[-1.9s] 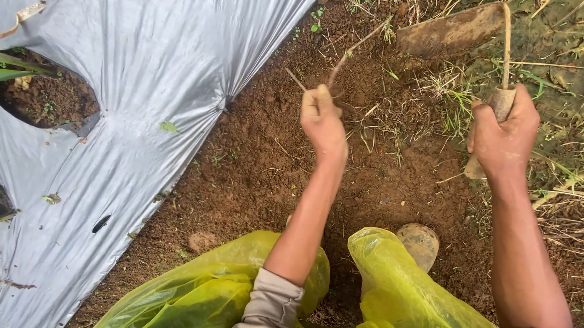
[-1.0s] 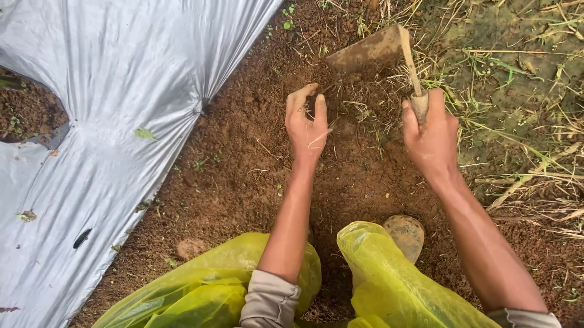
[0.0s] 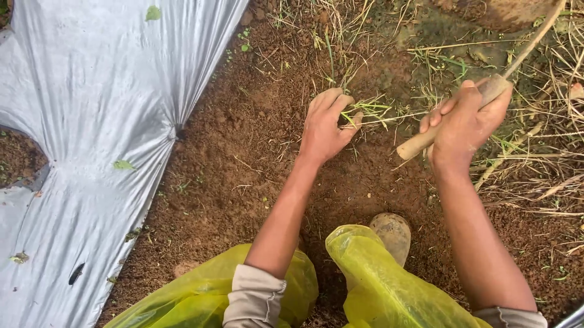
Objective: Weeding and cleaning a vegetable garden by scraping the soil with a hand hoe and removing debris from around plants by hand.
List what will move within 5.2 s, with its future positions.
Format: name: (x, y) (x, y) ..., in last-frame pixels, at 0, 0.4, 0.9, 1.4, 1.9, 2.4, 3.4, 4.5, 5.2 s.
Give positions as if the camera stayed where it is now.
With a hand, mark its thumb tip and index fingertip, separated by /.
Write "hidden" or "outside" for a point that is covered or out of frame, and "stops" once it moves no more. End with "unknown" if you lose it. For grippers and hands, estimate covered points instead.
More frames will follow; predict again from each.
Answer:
hand hoe with wooden handle: (518, 60) (415, 75) (390, 112) (385, 138) (394, 118) (455, 98) (452, 101) (446, 100) (377, 8)
clump of grassy weeds: (363, 111) (350, 115) (340, 113) (337, 103) (361, 119) (312, 78) (284, 79) (321, 95) (326, 98)
left hand: (362, 118)/(356, 103) (344, 124)/(334, 118) (340, 117)/(333, 111) (333, 109)/(327, 104) (361, 165)/(372, 123) (308, 100)/(313, 83) (350, 122)/(342, 119) (327, 92)/(318, 68) (326, 93)/(316, 71)
right hand: (467, 83)/(473, 88) (405, 110)/(403, 106) (382, 143)/(381, 141) (363, 169)/(366, 162) (382, 145)/(381, 143) (431, 128)/(435, 126) (427, 130)/(431, 128) (428, 128)/(428, 124) (360, 49)/(361, 45)

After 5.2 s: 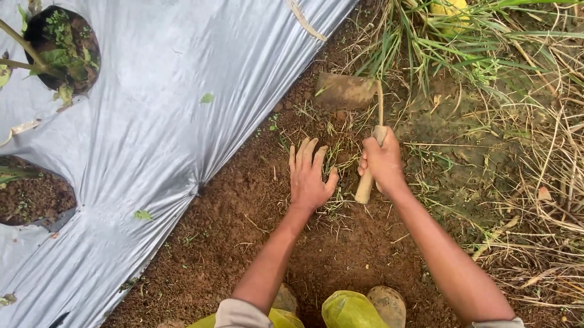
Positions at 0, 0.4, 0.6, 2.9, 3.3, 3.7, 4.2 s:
hand hoe with wooden handle: (381, 111) (397, 84) (376, 115) (388, 152) stops
right hand: (367, 140)/(368, 138) (375, 119)/(378, 113) (370, 145)/(370, 142) (547, 89)/(518, 85) unknown

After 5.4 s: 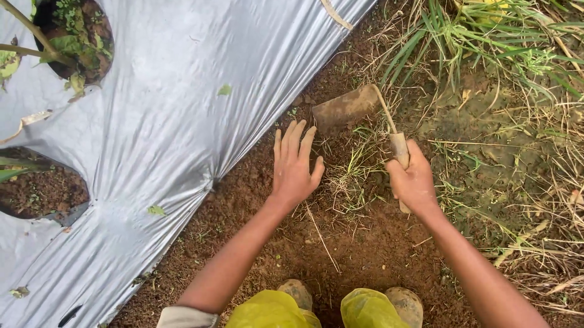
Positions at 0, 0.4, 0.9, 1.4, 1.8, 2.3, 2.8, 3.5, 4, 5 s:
hand hoe with wooden handle: (390, 121) (382, 116) (422, 127) (425, 134) (412, 109) (460, 109) (439, 127) (409, 159) (424, 158) (478, 127)
clump of grassy weeds: (351, 175) (351, 175) (351, 175) (351, 175) (351, 175) (358, 175) (365, 177) (369, 183) (365, 176) (365, 176)
left hand: (320, 156)/(317, 129) (325, 173)/(327, 152) (304, 118)/(316, 96) (324, 141)/(322, 137) (315, 160)/(320, 146) (345, 193)/(343, 163) (359, 200)/(358, 167) (354, 192)/(364, 169) (354, 188)/(348, 161) (313, 52)/(312, 62)
right hand: (393, 163)/(389, 151) (384, 155)/(382, 147) (423, 173)/(425, 162) (425, 177)/(426, 161) (399, 152)/(402, 141) (418, 152)/(428, 133) (425, 175)/(426, 159) (402, 199)/(402, 190) (419, 197)/(421, 188) (469, 171)/(483, 152)

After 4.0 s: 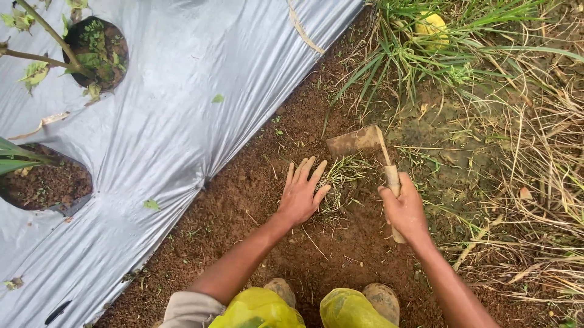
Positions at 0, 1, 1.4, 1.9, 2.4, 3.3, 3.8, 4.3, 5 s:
hand hoe with wooden handle: (386, 155) (431, 130) (423, 121) stops
long dried onion leaf: (301, 30) (301, 30) (301, 30) (301, 30) (301, 30) (301, 30) (298, 30) (291, 24) outside
left hand: (330, 185)/(325, 163) (287, 65)/(287, 74) outside outside outside outside outside outside outside
right hand: (385, 190)/(387, 182) (426, 167)/(438, 153) (398, 33)/(409, 18) outside outside outside outside outside (241, 17)/(250, 23)

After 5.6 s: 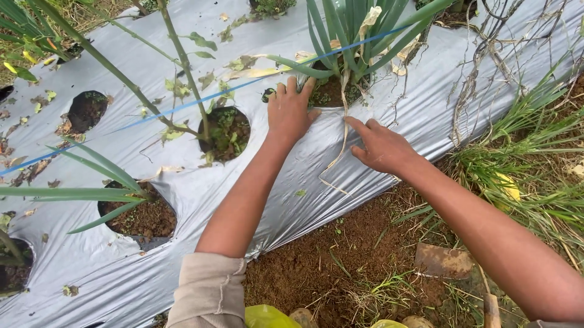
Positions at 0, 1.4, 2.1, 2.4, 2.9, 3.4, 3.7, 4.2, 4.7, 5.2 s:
long dried onion leaf: (345, 132) (345, 132) (345, 132) (345, 132) (345, 132) (345, 151) (346, 131) (341, 135) (336, 139) (337, 168)
small leafy weed clump: (299, 86) (372, 226) stops
small green weed tuft: hidden hidden (357, 91) (357, 91) (357, 91) (357, 91) (350, 92) (355, 91) (350, 167) (344, 225)
left hand: (318, 112)/(311, 78) (354, 155)/(356, 152) (321, 105)/(323, 96) (323, 103)/(324, 100) (339, 110)/(338, 112) (354, 128)/(353, 114) (336, 118)/(332, 112) (333, 120)/(332, 114) (326, 117)/(337, 109) (337, 137)/(342, 138)
right hand: (354, 146)/(349, 118) (364, 152)/(352, 130) (366, 154)/(351, 132) (364, 154)/(351, 132) (365, 150)/(352, 130) (357, 110)/(374, 87) (351, 101)/(360, 86) (359, 100)/(358, 96) (356, 176)/(348, 171) (367, 149)/(363, 151)

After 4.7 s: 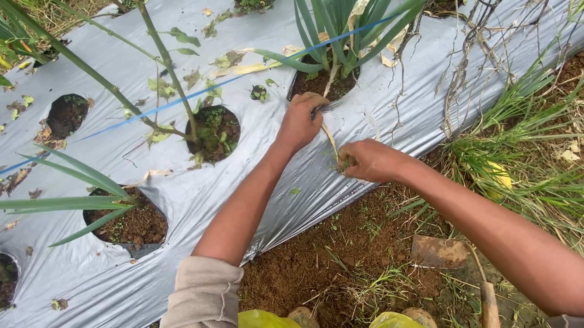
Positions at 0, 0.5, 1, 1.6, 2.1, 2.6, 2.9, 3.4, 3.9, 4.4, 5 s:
long dried onion leaf: (328, 135) (330, 164) (337, 182) stops
pale withered leaf tip: (356, 13) (356, 13) (356, 13) (358, 10) (361, 8) (347, 82) (354, 101) (349, 115) (350, 94) (344, 138) (344, 139)
small green weed tuft: (344, 163) (340, 223) (340, 223) (340, 223) (340, 223) (340, 223) (340, 223) (340, 223) (340, 223) (340, 223) hidden
left hand: (317, 113)/(328, 104) (329, 132)/(335, 134) (354, 100)/(354, 84) (361, 26)/(362, 35) (364, 20)/(358, 22) (349, 92)/(341, 102) (353, 112)/(353, 110) (353, 86)/(351, 89) (353, 85)/(354, 87) (339, 62)/(340, 79) (330, 108)/(325, 110)
right hand: (351, 172)/(342, 167) (361, 144)/(357, 146) (369, 121)/(363, 115) (357, 123)/(352, 124) (359, 97)/(349, 98) (361, 69)/(351, 69) (356, 82)/(349, 91) (352, 97)/(349, 111) (350, 107)/(353, 121) (358, 115)/(347, 103) (363, 64)/(362, 48)

